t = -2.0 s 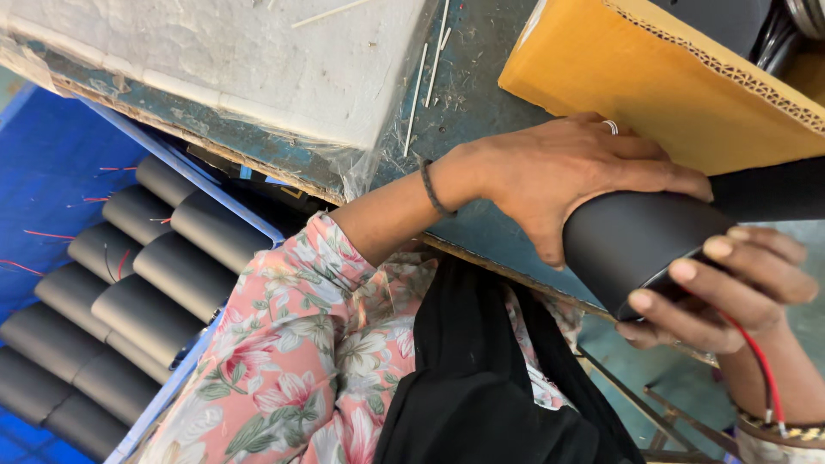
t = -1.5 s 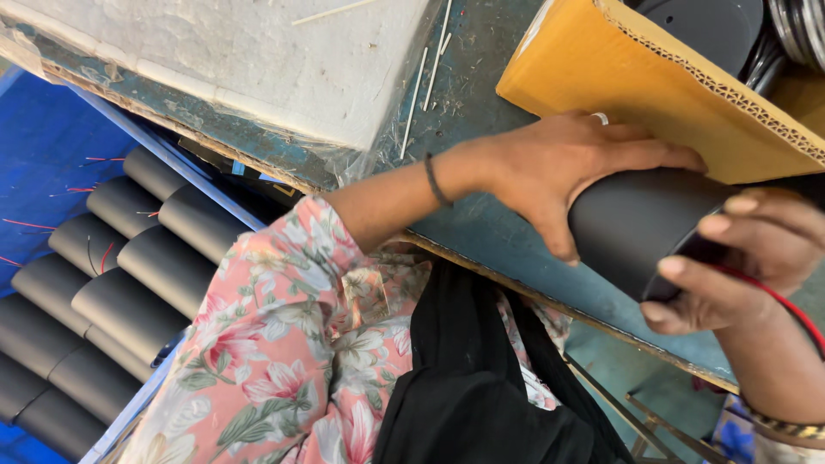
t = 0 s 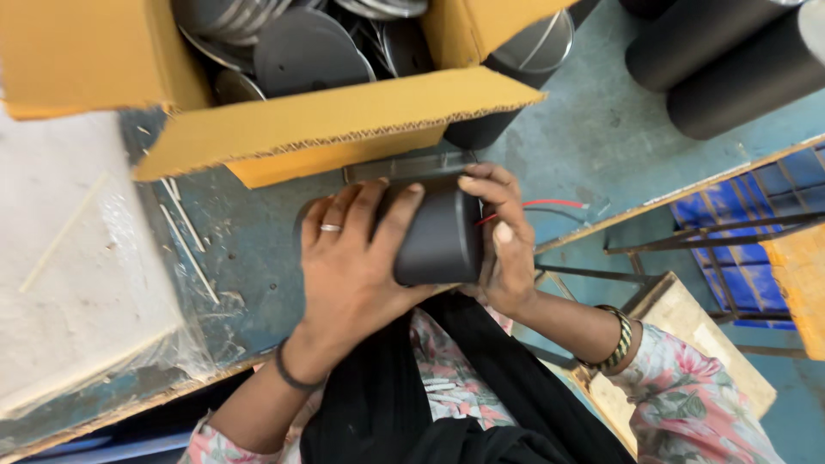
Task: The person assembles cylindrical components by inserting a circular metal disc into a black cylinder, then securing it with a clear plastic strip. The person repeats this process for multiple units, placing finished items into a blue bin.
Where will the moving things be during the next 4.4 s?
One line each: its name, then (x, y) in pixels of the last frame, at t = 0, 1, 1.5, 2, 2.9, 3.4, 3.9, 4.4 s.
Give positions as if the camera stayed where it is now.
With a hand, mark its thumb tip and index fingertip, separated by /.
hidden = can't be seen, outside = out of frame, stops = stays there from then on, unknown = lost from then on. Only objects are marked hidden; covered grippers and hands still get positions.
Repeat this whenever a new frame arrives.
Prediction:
black cylinder with red and black wires: (406, 235) (364, 226) (312, 261) (318, 262) (324, 255) (353, 243) (320, 276) (320, 271)
dark metal disc with holes: (470, 229) (418, 226) (367, 256) (378, 256) (385, 246) (401, 232) (377, 275) (379, 267)
clear plastic bar with two pins: (406, 166) (400, 168) (398, 168) (440, 208) (390, 207) (391, 196) (363, 328) (384, 311)
left hand: (427, 279)/(414, 190) (378, 283)/(373, 160) (344, 321)/(306, 204) (342, 324)/(316, 203) (337, 314)/(332, 187) (390, 296)/(341, 181) (346, 336)/(356, 206) (352, 338)/(355, 200)
right hand: (498, 230)/(466, 186) (407, 275)/(396, 183) (429, 192)/(420, 158) (466, 220)/(455, 192) (417, 241)/(407, 191) (409, 234)/(405, 183) (398, 303)/(359, 290) (408, 284)/(370, 290)

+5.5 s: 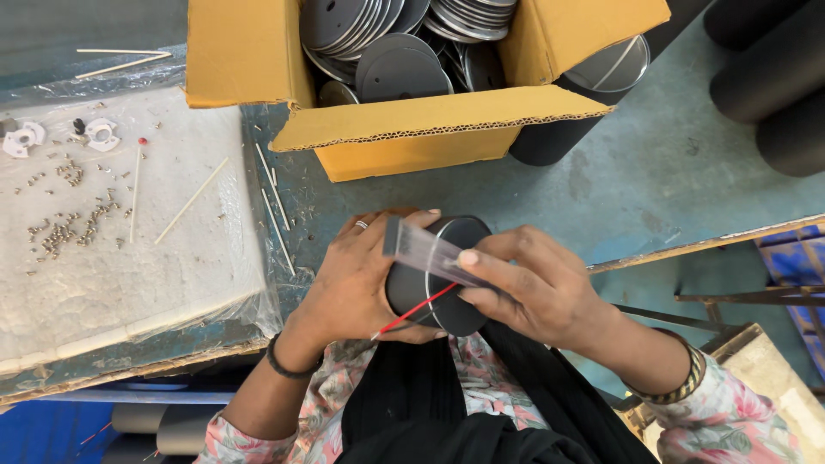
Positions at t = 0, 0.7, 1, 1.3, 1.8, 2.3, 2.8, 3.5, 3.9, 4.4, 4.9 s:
black cylinder with red and black wires: (406, 276) (395, 272) (390, 271) (393, 273) (386, 261) (387, 259) (388, 259) (384, 259) (384, 253) stops
dark metal disc with holes: (462, 276) (448, 271) (443, 266) (443, 262) (439, 260) (441, 261) (443, 259) (442, 261) (439, 255) (438, 251) (441, 245)
clear plastic bar with two pins: (451, 260) (430, 251) (425, 249) (428, 240) (430, 306) (432, 304) (425, 299) (492, 300) (494, 197) (462, 236) (446, 269)
left hand: (442, 332)/(433, 216) (427, 335)/(414, 215) (429, 330)/(408, 208) (432, 324)/(409, 229) (427, 324)/(401, 236) (425, 323)/(406, 243) (429, 306)/(394, 220) (424, 324)/(409, 241) (426, 318)/(403, 233) (422, 314)/(405, 224) (422, 310)/(398, 193)
right hand: (463, 296)/(470, 255) (453, 288)/(438, 250) (446, 279)/(428, 252) (445, 273)/(436, 235) (452, 284)/(433, 266) (451, 285)/(429, 280) (452, 279)/(431, 270) (488, 278)/(491, 272) (504, 250)/(500, 197) (482, 251)/(461, 202) (475, 261)/(445, 233)

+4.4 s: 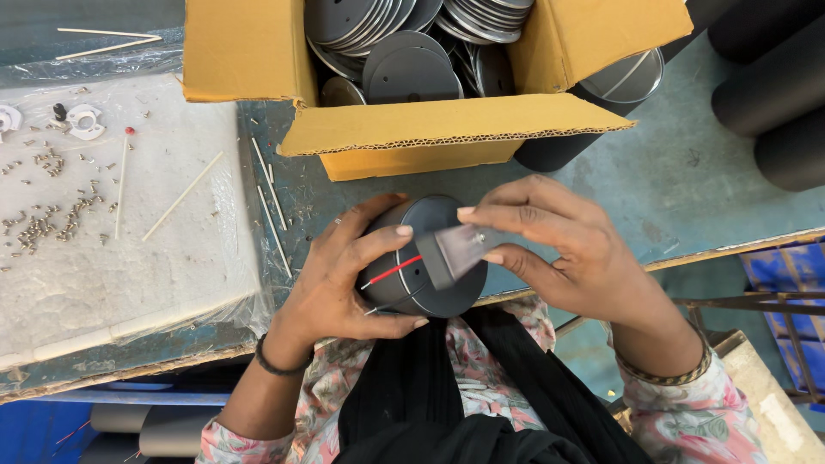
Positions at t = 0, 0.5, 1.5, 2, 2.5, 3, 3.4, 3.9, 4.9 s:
black cylinder with red and black wires: (384, 258) (385, 255) (375, 257) (382, 252) (421, 261) (433, 264) (425, 267) (419, 260) (434, 245)
dark metal disc with holes: (441, 256) (444, 250) (424, 252) (425, 251) (485, 269) (503, 281) (504, 290) (482, 269) (495, 254)
clear plastic bar with two pins: (469, 245) (453, 278) (448, 279) (506, 221) (513, 198) stops
left hand: (421, 320)/(409, 229) (421, 315)/(401, 196) (421, 322)/(401, 223) (414, 321)/(387, 196) (451, 328)/(462, 199) (453, 338)/(484, 218) (449, 337)/(477, 220) (451, 324)/(456, 211) (466, 303)/(466, 192)
right hand: (487, 259)/(469, 210) (480, 269)/(451, 240) (462, 277)/(430, 285) (512, 242)/(502, 202) (493, 335)/(491, 227) (487, 348)/(514, 242) (492, 354)/(503, 255) (485, 336)/(458, 255) (509, 314)/(494, 230)

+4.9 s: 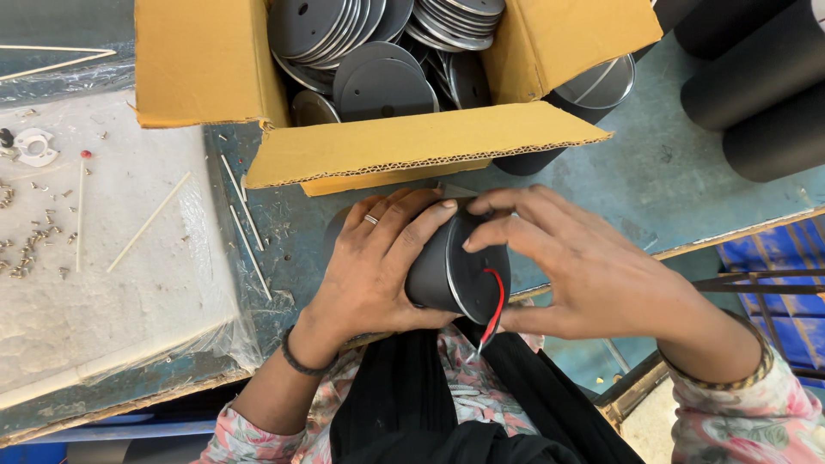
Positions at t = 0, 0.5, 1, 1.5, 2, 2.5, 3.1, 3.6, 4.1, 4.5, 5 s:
black cylinder with red and black wires: (418, 258) (417, 256) (418, 255) (415, 258) (407, 272) (403, 270) (405, 271) (408, 268) (414, 277) (422, 254) (418, 249)
dark metal disc with holes: (480, 264) (479, 260) (480, 261) (477, 263) (466, 278) (464, 277) (468, 275) (471, 271) (473, 279) (475, 256) (471, 255)
left hand: (454, 313)/(446, 203) (453, 312)/(448, 206) (455, 310)/(448, 207) (458, 307)/(443, 210) (465, 321)/(426, 240) (458, 323)/(424, 232) (464, 321)/(429, 228) (464, 314)/(430, 227) (450, 339)/(431, 232) (442, 304)/(454, 192) (440, 298)/(448, 180)
right hand: (497, 324)/(477, 241) (489, 314)/(470, 217) (488, 319)/(469, 219) (480, 324)/(465, 220) (477, 341)/(447, 249) (477, 331)/(443, 275) (478, 326)/(444, 254) (479, 331)/(454, 235) (491, 341)/(451, 250) (488, 307)/(457, 241) (461, 311)/(439, 245)

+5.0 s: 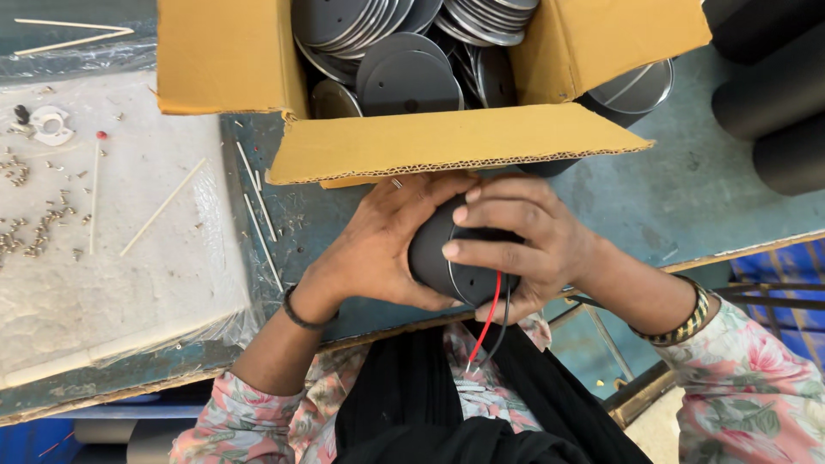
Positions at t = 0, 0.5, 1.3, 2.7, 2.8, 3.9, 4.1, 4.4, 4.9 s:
black cylinder with red and black wires: (433, 247) (438, 245) (471, 220) (463, 238) (455, 231) (438, 249) (426, 242) (389, 256) (410, 266)
dark metal disc with holes: (487, 258) (489, 248) (543, 201) (503, 233) (497, 226) (485, 252) (469, 246) (407, 256) (434, 270)
clear plastic bar with two pins: (514, 209) (514, 209) (514, 209) (514, 209) (514, 209) (514, 209) (514, 209) (498, 213) (556, 233)
left hand: (452, 299)/(468, 179) (466, 290)/(466, 174) (525, 263)/(494, 155) (480, 277)/(478, 157) (474, 273)/(462, 157) (467, 297)/(459, 193) (443, 297)/(430, 189) (416, 306)/(363, 208) (441, 308)/(391, 223)
right hand: (474, 313)/(456, 246) (478, 303)/(463, 227) (543, 239)/(538, 152) (501, 281)/(480, 199) (492, 271)/(469, 195) (465, 303)/(478, 204) (489, 285)/(492, 191) (512, 240)/(519, 208) (581, 262)/(569, 232)

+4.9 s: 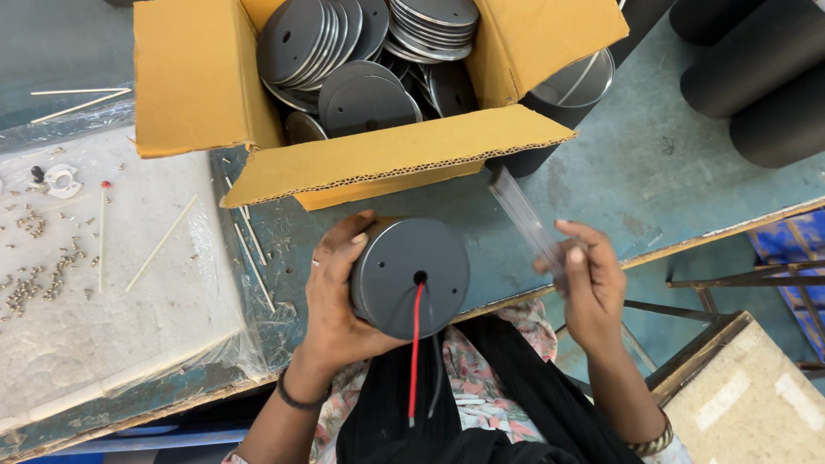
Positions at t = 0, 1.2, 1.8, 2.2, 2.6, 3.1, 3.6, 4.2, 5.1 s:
black cylinder with red and black wires: (392, 276) (416, 255) (417, 248) (421, 243) (416, 259) (396, 277) (388, 266) (436, 274) (435, 275)
dark metal disc with holes: (415, 277) (476, 253) (479, 247) (476, 241) (459, 258) (439, 279) (421, 264) (500, 280) (515, 286)
clear plastic bar with two pins: (534, 229) (460, 224) (470, 214) (469, 216) (435, 247) (450, 310) (506, 227) (528, 239) (528, 239)
left hand: (430, 314)/(365, 235) (469, 304)/(429, 205) (471, 296)/(434, 196) (473, 292)/(431, 193) (448, 311)/(424, 206) (415, 336)/(441, 227) (412, 328)/(395, 199) (460, 339)/(472, 213) (463, 338)/(486, 225)
right hand: (567, 256)/(554, 228) (491, 268)/(495, 218) (504, 245)/(485, 205) (490, 251)/(482, 205) (455, 269)/(452, 223) (468, 307)/(433, 305) (519, 246)/(514, 218) (500, 355)/(485, 232) (510, 353)/(501, 270)

